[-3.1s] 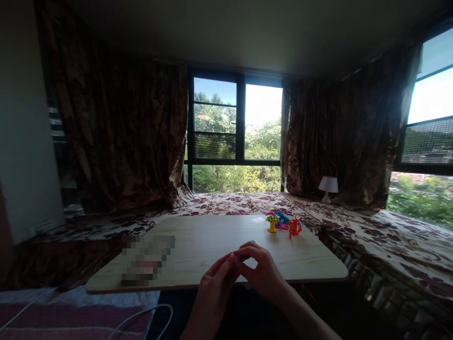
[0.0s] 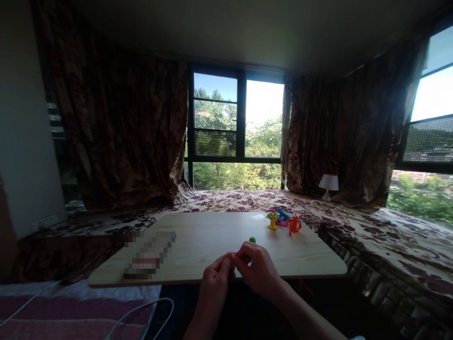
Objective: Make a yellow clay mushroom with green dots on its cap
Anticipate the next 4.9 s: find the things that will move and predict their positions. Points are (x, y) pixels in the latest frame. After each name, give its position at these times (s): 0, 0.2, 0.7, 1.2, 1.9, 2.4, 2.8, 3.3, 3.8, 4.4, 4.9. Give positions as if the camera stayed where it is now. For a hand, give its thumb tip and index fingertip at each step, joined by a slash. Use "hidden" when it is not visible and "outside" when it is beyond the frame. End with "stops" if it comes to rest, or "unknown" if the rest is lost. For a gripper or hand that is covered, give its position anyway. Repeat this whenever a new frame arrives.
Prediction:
pink clay ball: (232, 259) (233, 257) (229, 263) hidden hidden (220, 246) stops
green clay ball: (252, 240) (252, 240) (252, 240) (252, 240) (249, 238) (241, 252) (239, 253) (237, 258) (236, 258) (235, 262) (240, 259)
left hand: (234, 258)/(238, 254) (232, 256)/(237, 256) (228, 254)/(235, 256) (226, 259)/(232, 262) (226, 240)/(222, 234) (238, 255)/(238, 247) (240, 258)/(239, 249) (232, 257)/(237, 249) (231, 254)/(236, 249) (232, 258)/(237, 252) (237, 261)/(238, 253)
right hand: (236, 257)/(238, 265) (237, 259)/(236, 259) (235, 260)/(234, 262) (228, 267)/(227, 272) (252, 243)/(249, 236) (247, 254)/(244, 251) (241, 256)/(242, 254) (244, 260)/(241, 257) (242, 260)/(236, 256) (242, 266)/(236, 262) (244, 266)/(239, 255)

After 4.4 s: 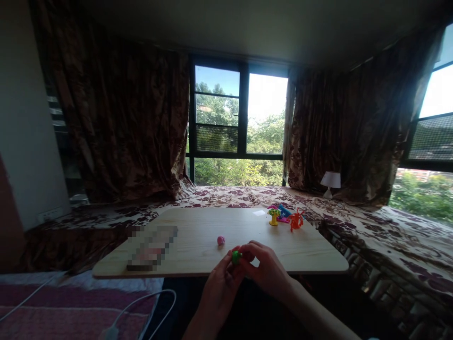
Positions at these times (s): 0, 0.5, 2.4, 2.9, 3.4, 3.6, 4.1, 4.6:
green clay ball: (236, 256) (241, 253) hidden hidden hidden (238, 268) (245, 255) (244, 254)
left hand: (232, 252)/(238, 247) (237, 256)/(238, 247) (225, 256)/(242, 242) (221, 254)/(238, 242) unknown
right hand: (242, 260)/(237, 256) (245, 260)/(240, 250) (196, 271)/(208, 238) (201, 260)/(210, 235) (222, 239)/(220, 235) (245, 235)/(239, 231) (245, 258)/(240, 258) (243, 261)/(240, 253)

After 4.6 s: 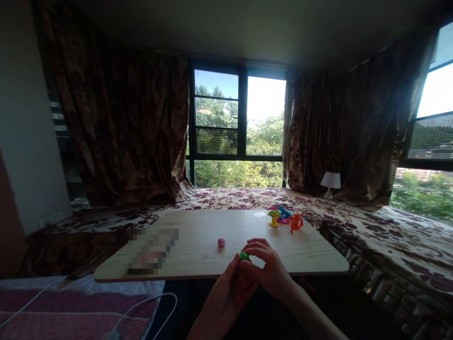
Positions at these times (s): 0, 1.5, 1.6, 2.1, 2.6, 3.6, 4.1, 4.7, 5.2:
left hand: (240, 260)/(247, 258) (238, 260)/(245, 254) (239, 259)/(246, 253) (238, 258)/(245, 254) (239, 261)/(242, 256) (241, 259)/(240, 251) stops
right hand: (244, 263)/(241, 255) (245, 265)/(239, 250) (244, 264)/(237, 253) (245, 263)/(241, 258) (246, 259)/(244, 260) (250, 259)/(245, 258) (253, 252)/(249, 253) stops

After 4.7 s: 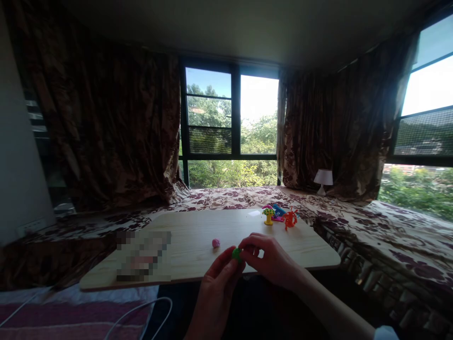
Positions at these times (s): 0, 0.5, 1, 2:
left hand: (237, 261)/(233, 248) (232, 261)/(231, 248) (230, 258)/(234, 255) (233, 256)/(241, 256)
right hand: (244, 253)/(240, 253) (243, 255)/(237, 255) (236, 272)/(229, 258) (237, 268)/(233, 262)

